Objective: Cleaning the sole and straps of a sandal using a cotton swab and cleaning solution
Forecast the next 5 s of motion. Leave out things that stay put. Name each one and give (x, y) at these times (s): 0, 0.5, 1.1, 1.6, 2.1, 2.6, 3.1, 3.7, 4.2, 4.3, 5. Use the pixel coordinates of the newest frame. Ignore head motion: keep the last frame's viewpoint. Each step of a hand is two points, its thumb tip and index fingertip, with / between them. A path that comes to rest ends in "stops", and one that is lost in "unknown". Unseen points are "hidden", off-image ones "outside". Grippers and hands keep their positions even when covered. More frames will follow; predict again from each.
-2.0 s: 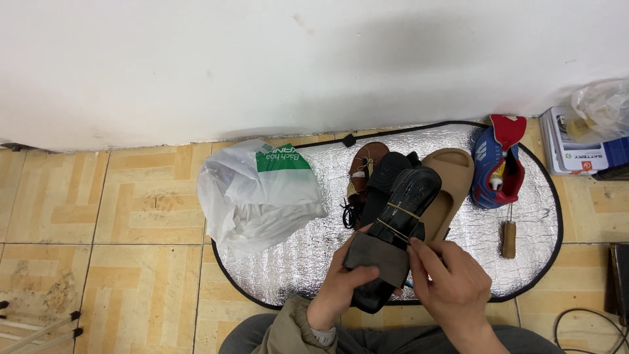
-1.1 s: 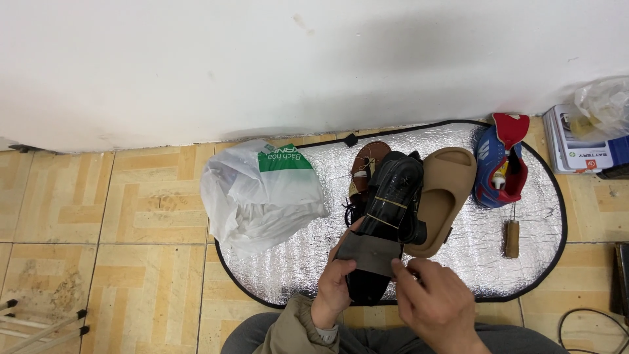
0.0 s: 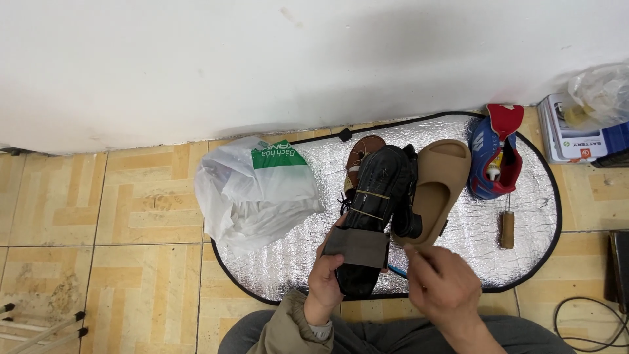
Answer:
thin metal tool with wooden handle: (406, 249) (415, 238) (410, 250) (402, 257) (409, 259) (425, 250) (417, 234) (406, 242) (404, 244) stops
left hand: (338, 261)/(350, 217) (338, 260)/(350, 211) (340, 258)/(354, 214) (341, 257)/(355, 213) (342, 259)/(357, 215) (339, 262)/(352, 215) (331, 250)/(335, 225) stops
right hand: (414, 255)/(411, 253) (430, 250)/(420, 239) (428, 262)/(412, 250) (420, 268)/(405, 258) (423, 265)/(412, 262) (433, 257)/(429, 249) (423, 243)/(418, 234) (413, 250)/(409, 241) (411, 250)/(405, 241) (411, 251)/(404, 241) (406, 253)/(400, 243)

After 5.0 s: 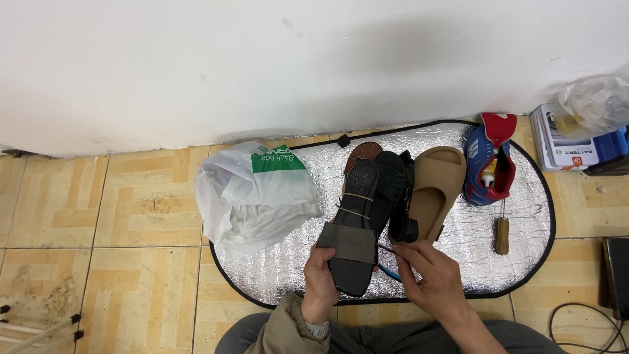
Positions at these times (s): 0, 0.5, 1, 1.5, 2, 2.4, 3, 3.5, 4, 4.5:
black sandal with grey strap: (354, 227) (354, 229) (330, 218) (334, 217) (335, 219) (336, 221) (336, 222) stops
left hand: (327, 253)/(334, 228) (327, 254)/(332, 226) (314, 249)/(319, 219) (316, 248)/(324, 228) (316, 249)/(327, 228) (316, 251)/(326, 229) (314, 249)/(322, 227) (313, 250)/(323, 233) (317, 248)/(333, 224) (318, 249)/(329, 223)

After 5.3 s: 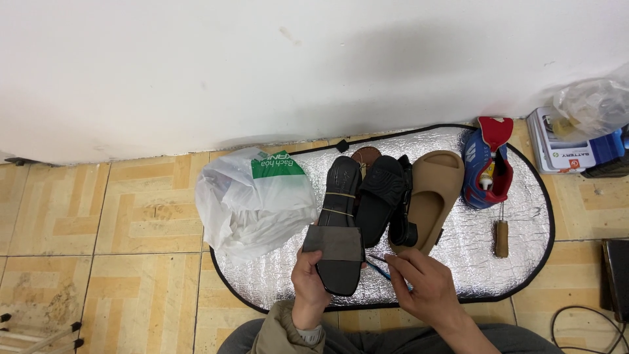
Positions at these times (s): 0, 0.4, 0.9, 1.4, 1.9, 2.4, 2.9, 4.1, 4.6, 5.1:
black sandal with grey strap: (338, 225) (338, 222) (350, 227) (360, 231) (362, 231) (362, 232) stops
thin metal tool with wooden handle: (386, 261) (388, 260) (389, 260) (395, 271) (395, 266) (391, 278) (399, 259) (392, 270) (391, 270) (410, 247)
left hand: (317, 255)/(320, 225) (317, 252)/(321, 226) (328, 259)/(340, 219) (330, 260)/(343, 227) (330, 259)/(339, 229) (331, 259)/(339, 230) (332, 261)/(347, 225) (334, 263)/(352, 227) (334, 262)/(351, 226) (333, 263)/(345, 230)
right hand: (394, 266)/(387, 259) (395, 266)/(390, 258) (397, 265)/(390, 261) (407, 279)/(398, 274) (406, 272)/(399, 269) (403, 287)/(397, 282) (406, 264)/(401, 261) (405, 278)/(396, 273) (404, 277)/(395, 272) (419, 254)/(414, 246)

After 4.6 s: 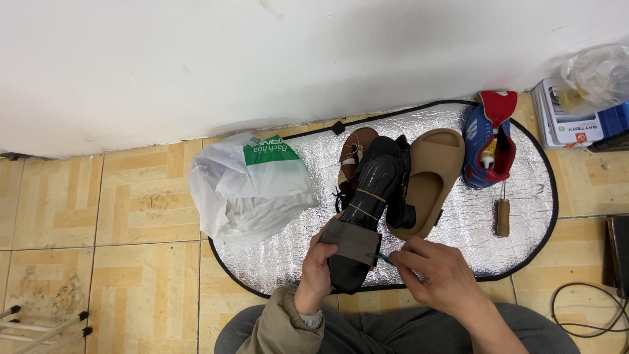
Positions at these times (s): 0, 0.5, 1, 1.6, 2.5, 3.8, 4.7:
black sandal with grey strap: (363, 222) (362, 223) (377, 227) (370, 225) (365, 222) (343, 212) (317, 206)
thin metal tool with wooden handle: (389, 258) (408, 234) (420, 232) (397, 246) (408, 231) (416, 233) (414, 234)
left hand: (331, 251)/(348, 214) (331, 252)/(343, 218) (348, 260)/(365, 219) (342, 257)/(358, 216) (339, 255)/(353, 215) (318, 254)/(320, 222) (305, 237)/(317, 214)
right hand: (403, 265)/(394, 260) (418, 241)/(413, 233) (427, 239)/(424, 232) (408, 253)/(401, 250) (414, 239)/(410, 232) (422, 241)/(420, 234) (418, 241)/(417, 232)

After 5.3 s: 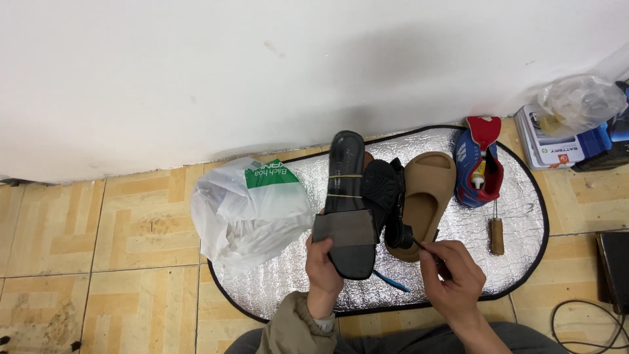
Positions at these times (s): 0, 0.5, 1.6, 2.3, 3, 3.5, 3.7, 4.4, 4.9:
black sandal with grey strap: (347, 205) (353, 213) (368, 260) (340, 241) (346, 240) (347, 241) (345, 241) (340, 238) (335, 234)
thin metal tool with wooden handle: (425, 249) (416, 244) (425, 287) (382, 255) (364, 265) (369, 268) (384, 253) (382, 266) (387, 263)
left hand: (326, 245)/(325, 219) (336, 248)/(335, 218) (367, 289)/(344, 236) (352, 274)/(354, 253) (360, 281)/(362, 247) (363, 285)/(363, 249) (362, 294)/(362, 243) (353, 294)/(357, 228) (350, 288)/(350, 230)
right hand: (424, 253)/(426, 247) (414, 252)/(411, 248) (405, 278)/(398, 286) (388, 262)/(386, 253) (374, 279)/(364, 265) (385, 282)/(372, 269) (395, 265)/(388, 252) (396, 281)/(384, 265) (400, 275)/(391, 262)

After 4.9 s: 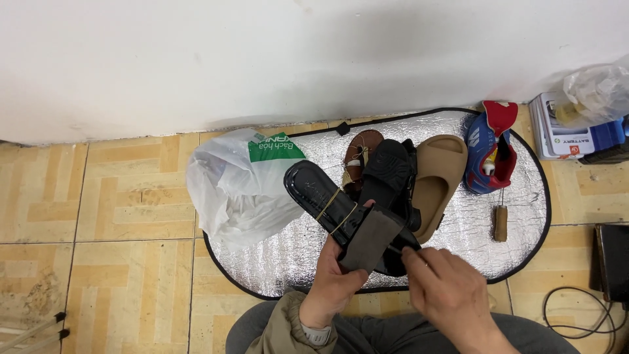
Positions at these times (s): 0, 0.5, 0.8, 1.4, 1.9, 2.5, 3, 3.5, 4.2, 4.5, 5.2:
thin metal tool with wooden handle: (403, 253) (408, 250) (404, 255) (390, 265) (401, 256) (392, 267) (400, 254) (399, 254) (382, 276) (387, 267) (380, 273)
left hand: (365, 279)/(366, 217) (364, 281)/(364, 220) (363, 282)/(363, 220) (365, 280)/(365, 221) (363, 280)/(363, 219) (362, 279)/(361, 224) (363, 278)/(363, 218) (364, 277)/(363, 224) (350, 280)/(362, 212) (348, 282)/(361, 211) (351, 277)/(357, 221)
right hand: (417, 265)/(409, 252) (421, 263)/(412, 249) (418, 268)/(407, 255) (404, 277)/(393, 265) (414, 267)/(404, 253) (410, 281)/(395, 265) (418, 265)/(406, 252) (415, 267)/(403, 250) (399, 293)/(385, 273) (404, 282)/(390, 263) (396, 290)/(384, 267)

